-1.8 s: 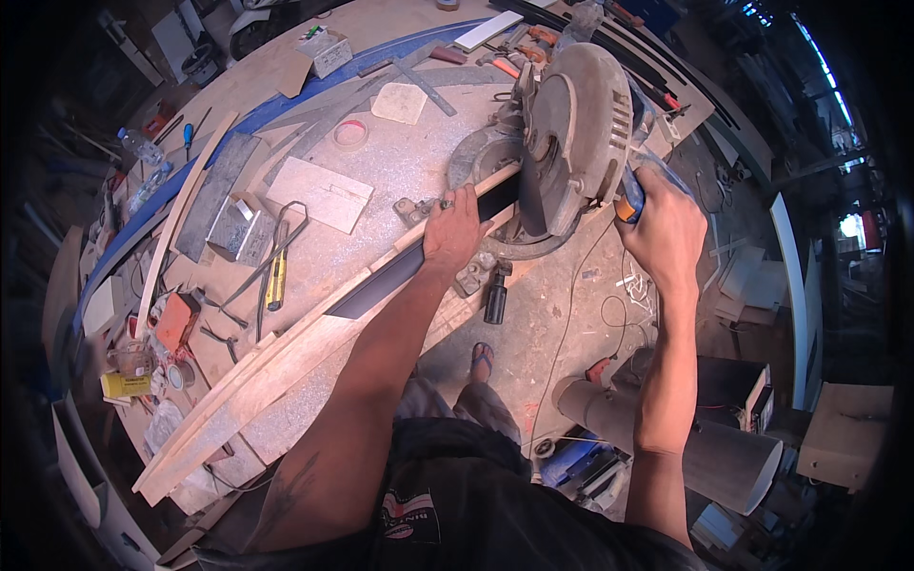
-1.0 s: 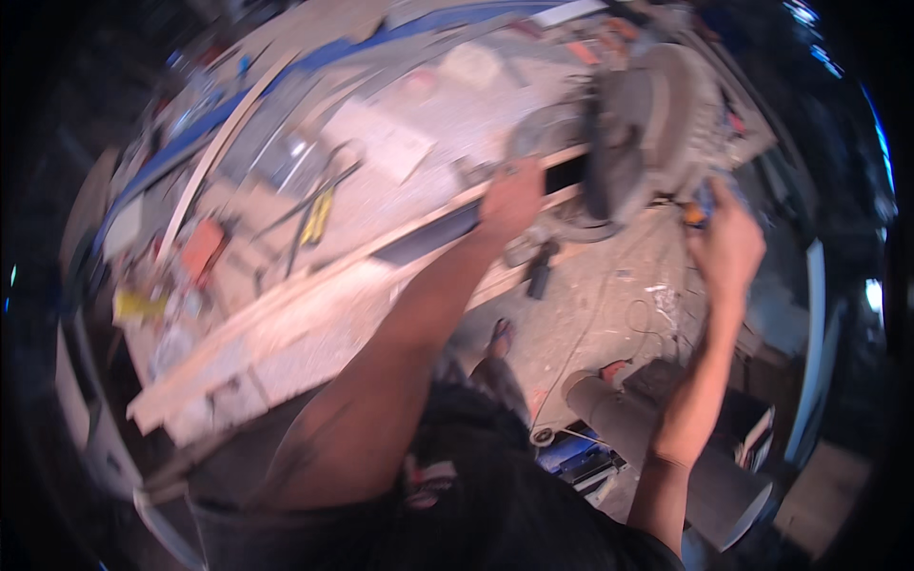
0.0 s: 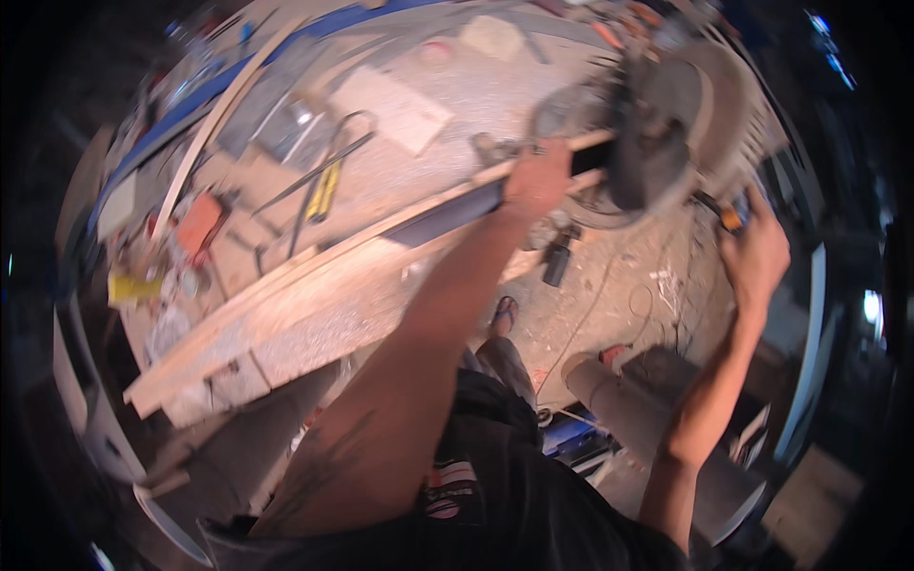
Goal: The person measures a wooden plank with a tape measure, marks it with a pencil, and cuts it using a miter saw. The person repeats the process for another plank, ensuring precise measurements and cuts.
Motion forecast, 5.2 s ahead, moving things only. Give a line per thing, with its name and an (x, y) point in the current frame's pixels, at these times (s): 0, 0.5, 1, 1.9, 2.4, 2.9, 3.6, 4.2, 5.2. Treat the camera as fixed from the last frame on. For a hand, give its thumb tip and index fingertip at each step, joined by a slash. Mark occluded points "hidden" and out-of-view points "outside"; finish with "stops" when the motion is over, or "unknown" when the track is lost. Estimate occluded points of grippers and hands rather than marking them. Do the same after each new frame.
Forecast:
right hand: (732, 220)/(746, 188) (724, 213)/(737, 193) (723, 209)/(733, 196) (720, 211)/(728, 202) (716, 215)/(727, 199) (713, 216)/(727, 198) (714, 215)/(728, 199) (709, 217)/(723, 207) (703, 222)/(718, 210)

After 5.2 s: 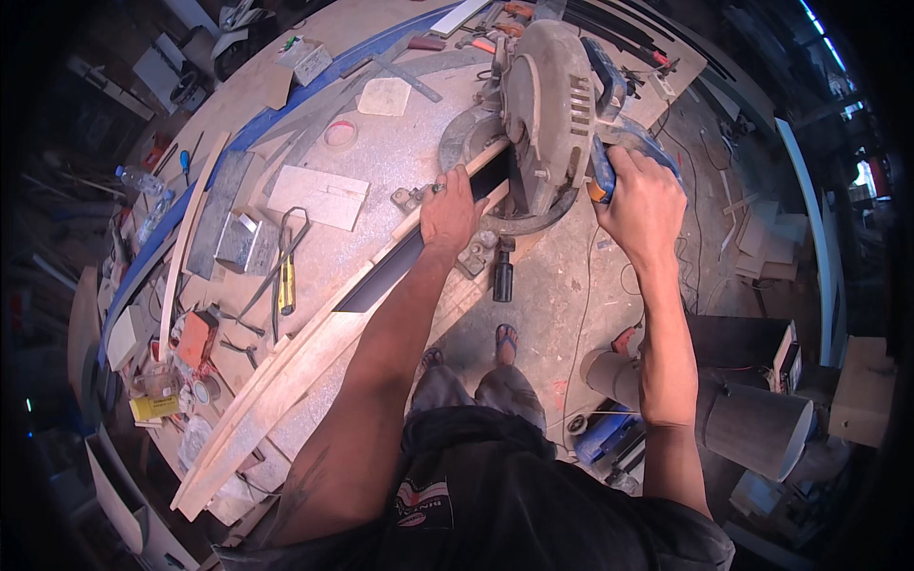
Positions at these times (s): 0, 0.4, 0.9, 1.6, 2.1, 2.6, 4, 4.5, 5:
miter saw: (551, 110) (552, 110) (555, 112) (554, 118) (553, 118) (543, 120) (556, 106) (561, 50) (571, 29)
right hand: (608, 184)/(615, 165) (609, 184)/(616, 168) (608, 183)/(614, 161) (606, 190)/(610, 170) (602, 197)/(604, 167) (597, 197)/(601, 167) (613, 179)/(617, 149) (640, 57)/(639, 23) outside

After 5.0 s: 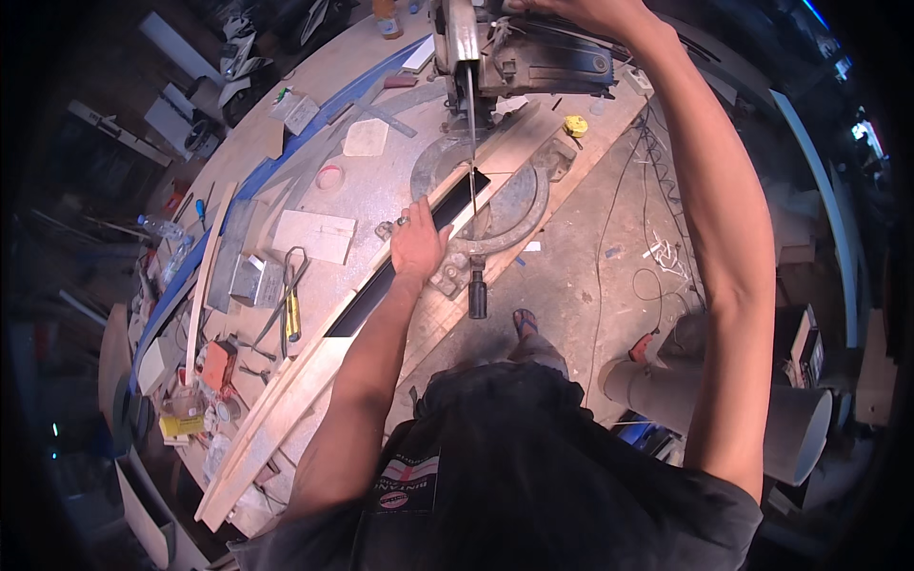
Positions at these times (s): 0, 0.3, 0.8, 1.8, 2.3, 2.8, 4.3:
long black trim strip: (390, 271) (367, 289) (357, 304) (392, 290) (398, 290) (381, 293) (417, 237)
small black triangular offcut: (481, 180) (481, 180) (481, 180) (482, 179) (554, 183) (600, 144) (599, 136)
left hand: (448, 227)/(420, 195) (441, 232)/(411, 200) (437, 238)/(406, 207) (449, 232)/(420, 200) (451, 233)/(422, 202) (446, 237)/(414, 209) (109, 439)/(91, 443)
right hand: outside outside (637, 115)/(632, 120) (485, 191)/(495, 184) (558, 179)/(570, 178) (598, 150)/(604, 145) (555, 280)/(563, 281)

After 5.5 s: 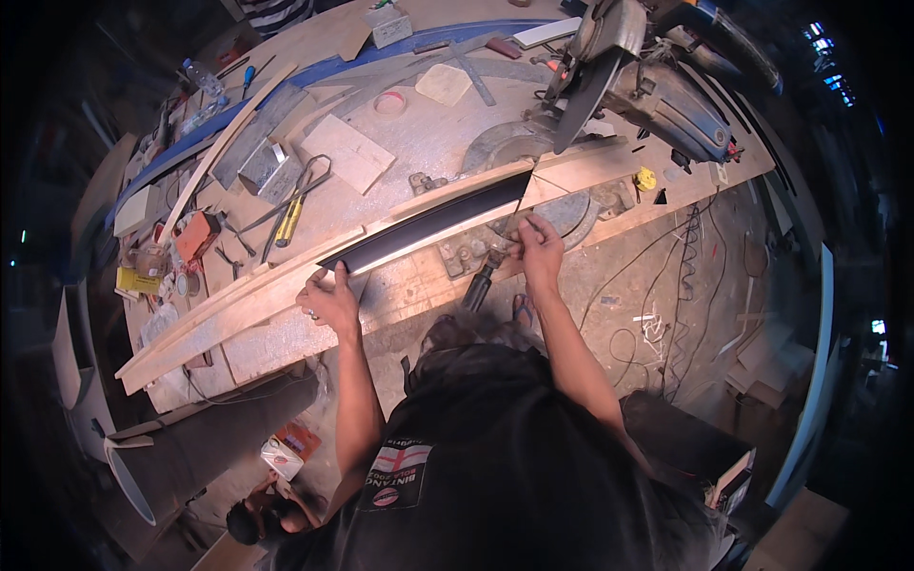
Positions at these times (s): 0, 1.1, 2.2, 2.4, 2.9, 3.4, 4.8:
long black trim strip: (426, 223) (460, 261) (387, 313) (389, 311) (403, 304) (393, 298) (361, 382)
yellow tape measure: (646, 178) (646, 178) (634, 164) (631, 163) (691, 184) (618, 321) (559, 327)
left hand: (341, 263)/(322, 273) (352, 294)/(339, 289) (394, 362)/(396, 356) (410, 359)/(411, 363) (454, 349)/(447, 355) (473, 334)/(452, 343) (408, 408)/(397, 412)
right hand: (521, 222)/(522, 218) (583, 256)/(582, 258) (631, 169)/(635, 145) (629, 173)/(627, 145) (679, 184)/(686, 164) (637, 308)/(590, 288) (555, 338)/(536, 320)

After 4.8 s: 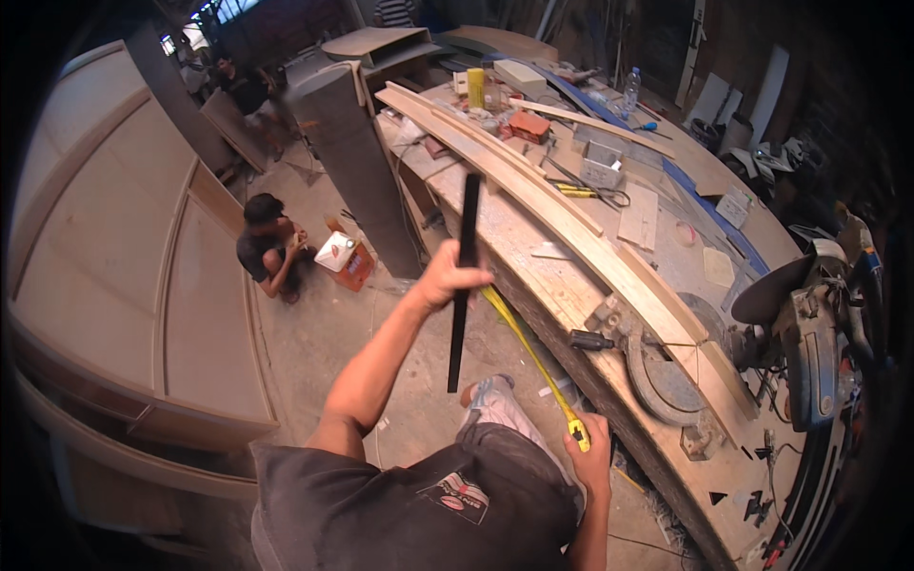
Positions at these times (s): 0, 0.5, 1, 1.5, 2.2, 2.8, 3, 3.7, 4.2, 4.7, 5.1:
long black trim strip: (463, 283) (511, 270) (518, 291) (497, 283) (485, 282) (476, 288) (474, 289) (474, 296) (503, 311) (510, 310) (554, 280)
yellow tape measure: (580, 434) (578, 413) (575, 416) (622, 438) (625, 431) (618, 429) (618, 428) (621, 427) (615, 436) (704, 479) (716, 467)
left hand: (492, 279)/(482, 276) (486, 235)/(518, 244) (493, 242)/(520, 252) (441, 204)/(467, 208) (438, 199)/(466, 216) (430, 201)/(454, 221) (429, 203)/(454, 226) (439, 216)/(457, 241) (527, 285)/(516, 289) (473, 227)/(490, 247) (504, 211)/(534, 227)
right hand: (563, 440)/(576, 414) (571, 414)/(572, 401) (565, 417)/(571, 404) (601, 447)/(613, 426) (603, 433)/(614, 416) (599, 429)/(609, 413) (598, 429)/(608, 413) (604, 429)/(612, 411) (614, 436)/(616, 419) (689, 475)/(716, 472) (709, 469)/(736, 460)

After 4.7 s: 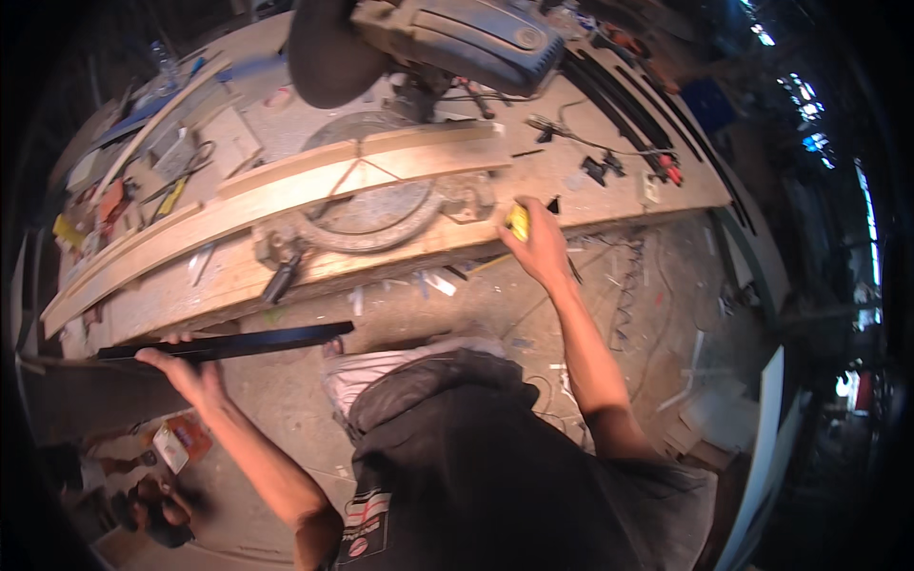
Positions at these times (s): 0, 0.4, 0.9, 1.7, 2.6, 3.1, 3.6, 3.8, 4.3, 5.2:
long black trim strip: (228, 345) (221, 281) (245, 226) (265, 211) (277, 213) (286, 202) (249, 220) (252, 222) stops
miter saw: (414, 43) (414, 43) (414, 43) (414, 43) (414, 43) (414, 43) (422, 24) (405, 20) (419, 84) (423, 128)
yellow tape measure: (518, 221) (525, 190) (516, 188) (516, 188) (516, 188) (516, 188) hidden hidden hidden hidden
left hand: (140, 351)/(164, 338) (141, 302)/(170, 274) (180, 247)/(202, 225) (219, 224)/(234, 228) (281, 226)/(270, 174) (290, 222)/(286, 169) (325, 214)/(316, 168) (325, 217)/(316, 173) stops
right hand: (506, 230)/(524, 200) (522, 197)/(535, 165) (409, 245)/(428, 234) (348, 195)/(362, 190) (362, 198)/(369, 198) (426, 208)/(445, 210) outside outside (439, 108)/(443, 13) (350, 187)/(393, 129)

